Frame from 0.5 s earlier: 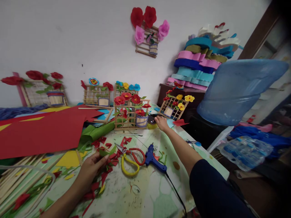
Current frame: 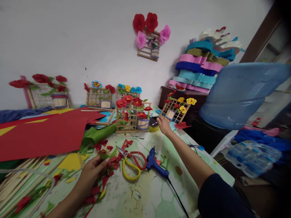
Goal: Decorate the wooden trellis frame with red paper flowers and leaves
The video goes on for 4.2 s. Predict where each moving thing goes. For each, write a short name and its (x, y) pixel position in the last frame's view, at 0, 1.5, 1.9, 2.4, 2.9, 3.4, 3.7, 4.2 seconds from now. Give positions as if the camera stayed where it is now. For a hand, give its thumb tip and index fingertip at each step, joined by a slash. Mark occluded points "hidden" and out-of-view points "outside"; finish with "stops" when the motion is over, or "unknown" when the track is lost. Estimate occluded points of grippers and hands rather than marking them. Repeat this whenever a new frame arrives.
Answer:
blue hot glue gun: (154, 163) (154, 163) (154, 163) (154, 163) (154, 163) (154, 163) (153, 160) (159, 158)
green paper leaf: (104, 156) (113, 165) (113, 165) (114, 165) (112, 164) (112, 163) (113, 164) (113, 161)
green paper leaf: (113, 153) (123, 160) (124, 162) (125, 164) (127, 156) (125, 157) (128, 156) (128, 156)
left hand: (112, 158)/(109, 162) (118, 169)/(119, 168) (118, 167)/(118, 169) (119, 168)/(120, 169) (118, 167)/(116, 171) (116, 165)/(115, 171) (117, 166)/(116, 169) (115, 164)/(113, 169)
right hand: (157, 119)/(156, 121) (120, 165)/(123, 173) (122, 165)/(123, 173) (122, 168)/(125, 175) (126, 160)/(127, 165) (131, 156)/(130, 154) (152, 163)/(155, 155) (158, 163)/(160, 157)

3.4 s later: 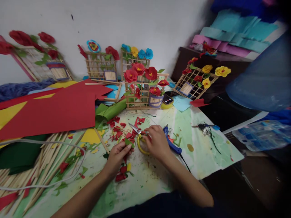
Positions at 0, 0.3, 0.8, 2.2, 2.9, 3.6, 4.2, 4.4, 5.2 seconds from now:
blue hot glue gun: (169, 140) (166, 138) (171, 137) (144, 164) (144, 163) (144, 164) (151, 156) (166, 134) (166, 134)
left hand: (132, 145)/(132, 149) (134, 146)/(132, 146) (131, 144)/(130, 147) (131, 142)/(128, 143) (131, 142)/(128, 144) (131, 142)/(128, 144) (130, 140)/(125, 142) stops
right hand: (145, 136)/(145, 134) (166, 142)/(169, 134) (172, 142)/(173, 136) (145, 173)/(144, 166) (146, 171)/(145, 166) (145, 171)/(145, 167) (154, 162)/(153, 155) (165, 140)/(167, 136) (148, 137)/(147, 139)

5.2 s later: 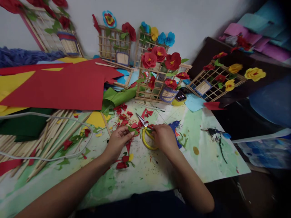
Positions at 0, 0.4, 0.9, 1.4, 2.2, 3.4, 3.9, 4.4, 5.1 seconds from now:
green paper leaf: (149, 130) (153, 127) (140, 136) (142, 134) (149, 134) (168, 73) hidden hidden hidden
left hand: (136, 132)/(132, 132) (136, 132)/(133, 132) (137, 133)/(134, 131) (137, 134)/(134, 131) (137, 133)/(132, 130) (160, 89)/(156, 89) (161, 91)/(159, 92) (160, 86)/(157, 85) (161, 86)/(158, 85)
right hand: (154, 132)/(153, 133) (158, 128)/(156, 131) (145, 135)/(140, 137) (147, 133)/(141, 134) (155, 132)/(149, 134) (170, 80)/(166, 78) (170, 80)/(165, 81) (167, 80)/(164, 82) (165, 79)/(164, 81)

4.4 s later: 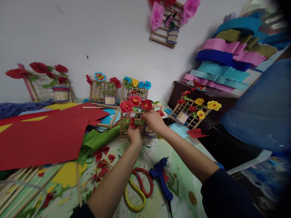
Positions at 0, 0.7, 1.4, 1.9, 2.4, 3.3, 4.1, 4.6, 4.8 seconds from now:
right hand: (145, 119)/(143, 120) (144, 118)/(143, 119) (143, 119)/(143, 120) (143, 119)/(142, 120) (142, 119)/(142, 119) (141, 120)/(141, 120) (167, 132)/(163, 129) (157, 128)/(155, 128) (151, 124)/(150, 124)

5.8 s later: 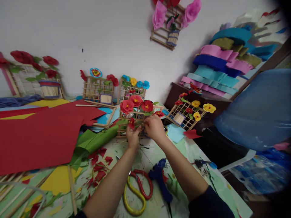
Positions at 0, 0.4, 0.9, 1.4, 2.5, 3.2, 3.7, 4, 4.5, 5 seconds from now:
blue hot glue gun: (159, 176) (159, 176) (159, 176) (159, 176) (159, 176) (159, 176) (158, 171) (158, 172) (170, 173) (170, 185)
green paper leaf: hidden hidden hidden hidden hidden hidden hidden (140, 129) (149, 154) (151, 162)
left hand: (142, 125)/(135, 122) (141, 125)/(135, 122) (140, 125)/(134, 124) (140, 124)/(135, 124) (143, 124)/(137, 120) (143, 124)/(136, 121) (141, 126)/(134, 123) (141, 132)/(136, 129) (145, 150)/(143, 149) (145, 158)/(148, 161)
right hand: (145, 123)/(144, 124) (146, 125)/(143, 126) (145, 125)/(143, 126) (144, 124)/(144, 125) (145, 122)/(145, 122) (146, 125)/(146, 124) (159, 178)/(163, 171) (158, 185)/(162, 178) (173, 184)/(167, 179) (181, 205)/(165, 188)

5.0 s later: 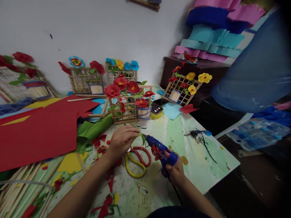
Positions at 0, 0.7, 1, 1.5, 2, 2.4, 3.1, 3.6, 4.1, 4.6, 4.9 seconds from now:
blue hot glue gun: (162, 153) (159, 152) (160, 153) (160, 153) (160, 154) (156, 148) (153, 152) stops
green paper leaf: (143, 138) (142, 137) (144, 139) (144, 138) (144, 139) (141, 126) (138, 110) (133, 104) stops
left hand: (137, 135)/(140, 137) (138, 136)/(141, 138) (138, 135)/(141, 137) (137, 136)/(140, 137) (138, 136)/(141, 137) (133, 125)/(132, 124) (138, 114)/(134, 113) (134, 106)/(131, 109) (133, 106)/(131, 107) (133, 105)/(130, 105) (133, 105)/(128, 104)
right hand: (168, 165)/(157, 156) (165, 165)/(157, 162) (166, 165)/(159, 163) (165, 165)/(158, 161) (164, 163)/(160, 162) (157, 154)/(157, 151) (155, 158)/(155, 154) (154, 161)/(154, 156) stops

